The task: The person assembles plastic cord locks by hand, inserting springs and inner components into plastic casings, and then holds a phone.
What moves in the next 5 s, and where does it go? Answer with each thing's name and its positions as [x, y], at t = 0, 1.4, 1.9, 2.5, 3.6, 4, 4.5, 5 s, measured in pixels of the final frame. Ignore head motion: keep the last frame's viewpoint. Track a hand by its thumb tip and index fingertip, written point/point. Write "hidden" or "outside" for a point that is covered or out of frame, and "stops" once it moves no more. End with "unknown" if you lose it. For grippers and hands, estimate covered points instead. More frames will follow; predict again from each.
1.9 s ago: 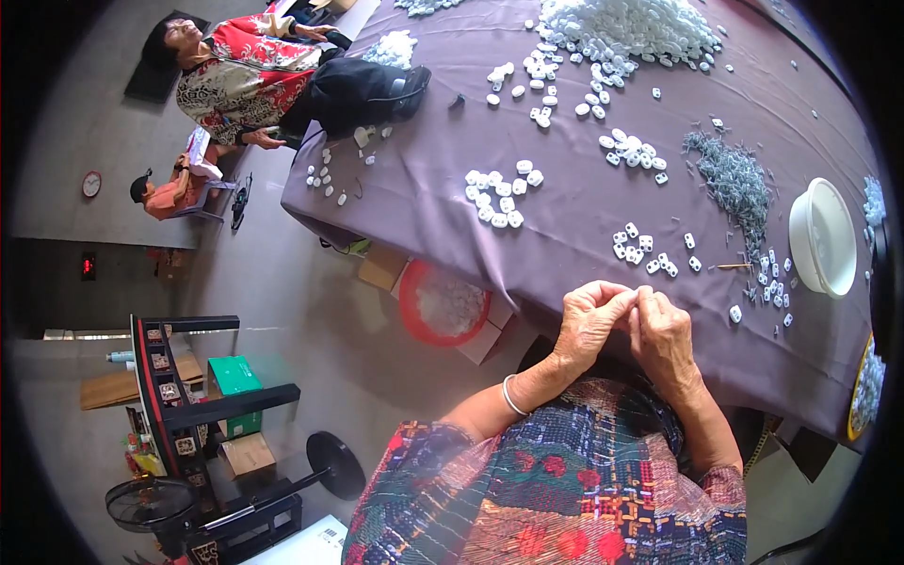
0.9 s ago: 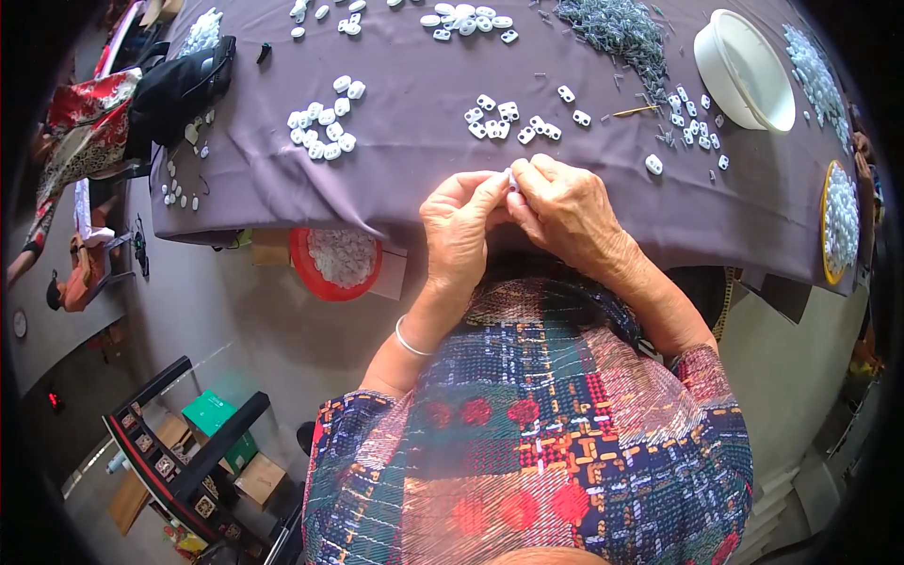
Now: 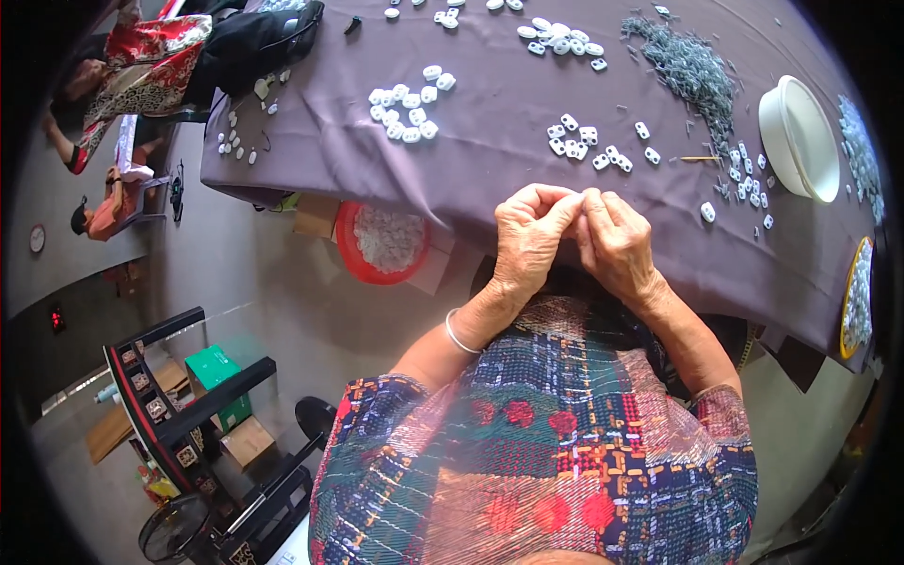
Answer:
left hand: [575, 199]/[575, 197] [432, 86]/[421, 72] [558, 131]/[555, 109] [560, 129]/[563, 107] [559, 122]/[561, 108] [556, 124]/[556, 108] [552, 121]/[557, 113] [547, 120]/[550, 113]
right hand: [583, 217]/[588, 194] [578, 218]/[579, 203] [580, 216]/[582, 201] [585, 217]/[586, 203] [654, 145]/[655, 131] [656, 152]/[661, 136] [623, 116]/[627, 104] [635, 124]/[635, 117]

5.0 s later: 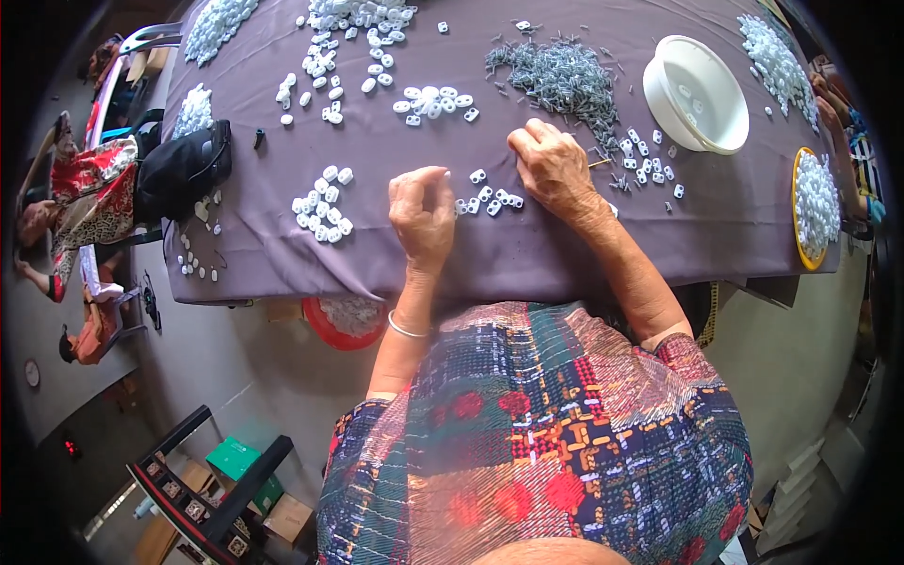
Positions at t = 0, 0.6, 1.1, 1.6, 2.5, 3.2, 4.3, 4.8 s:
white two-hole plastic casing: hidden hidden hidden [539, 199] hidden [516, 211] stops
white two-hole plastic casing: hidden hidden hidden hidden hidden [439, 176] [437, 216] [464, 222]
left hand: [441, 178]/[440, 173] [428, 177]/[427, 167] [422, 176]/[417, 167] [405, 178]/[398, 168] [458, 159]/[451, 144] [454, 178]/[449, 165] [420, 216]/[430, 210] [448, 221]/[459, 215]
right hand: [521, 150]/[520, 144] [524, 173]/[531, 162] [532, 186]/[528, 176] [541, 199]/[539, 186] [533, 204]/[538, 190] [523, 217]/[525, 205] [518, 146]/[525, 143] [496, 215]/[488, 204]

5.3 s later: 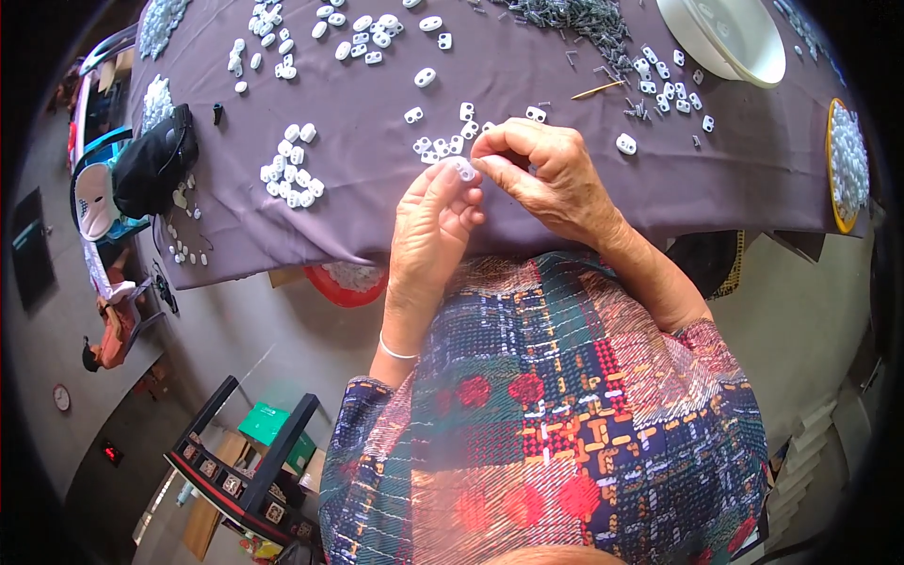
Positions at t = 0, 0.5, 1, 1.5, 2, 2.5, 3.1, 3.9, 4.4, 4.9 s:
white two-hole plastic casing: [463, 168] [468, 174] [469, 172] [468, 172] [482, 162] [475, 151] stops
left hand: [442, 170]/[459, 163] [450, 174]/[461, 163] [452, 173]/[465, 164] [452, 173]/[464, 165] [477, 173]/[470, 165] [476, 170]/[467, 162] [435, 294]/[432, 303] [468, 355]/[470, 359] [468, 361]/[470, 364] [464, 361]/[466, 363]
right hand: [484, 158]/[483, 149] [484, 166]/[481, 158] [480, 167]/[480, 161] [483, 167]/[481, 160] [553, 135]/[555, 128] [521, 163]/[518, 148] [522, 153]/[516, 136] [450, 304]/[439, 289] [438, 306]/[437, 292] [429, 296]/[429, 287]

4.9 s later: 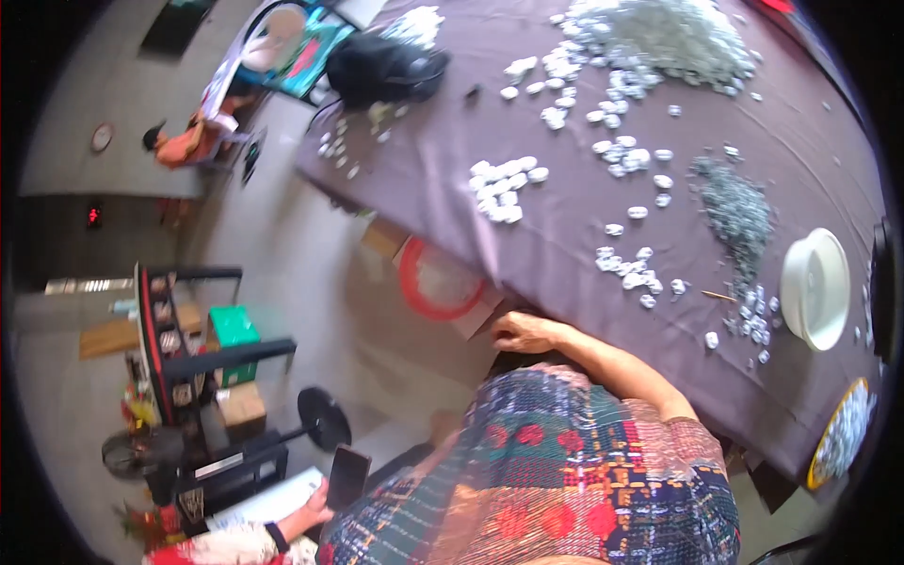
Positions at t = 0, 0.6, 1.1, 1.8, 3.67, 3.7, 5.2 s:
left hand: [452, 422]/[450, 425] [463, 334]/[461, 337] [433, 358]/[431, 360] [407, 406]/[407, 407] [418, 337]/[426, 340] [417, 340]/[425, 342] [432, 338]/[448, 332]
right hand: [494, 353]/[495, 347] [475, 356]/[471, 349] [474, 353]/[471, 346] [476, 352]/[471, 343] [470, 324]/[456, 311] [469, 325]/[455, 312] [466, 318]/[453, 288]

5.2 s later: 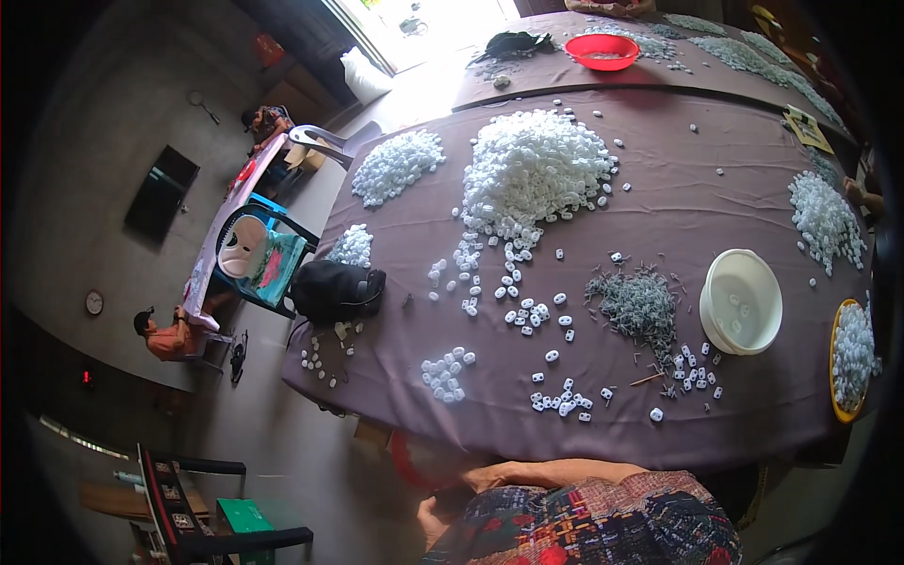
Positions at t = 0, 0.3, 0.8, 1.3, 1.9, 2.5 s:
smartphone: hidden hidden [440, 502] [435, 492] [435, 482] [439, 480]
left hand: [431, 498]/[445, 490] [430, 501]/[442, 492] [407, 495]/[418, 489] [435, 502]/[451, 487] [426, 490]/[453, 477] [422, 488]/[444, 477]
right hand: [455, 476]/[440, 456] [456, 482]/[439, 459] [462, 510]/[455, 494] [464, 510]/[464, 503] [444, 481]/[446, 502] [447, 474]/[442, 498]

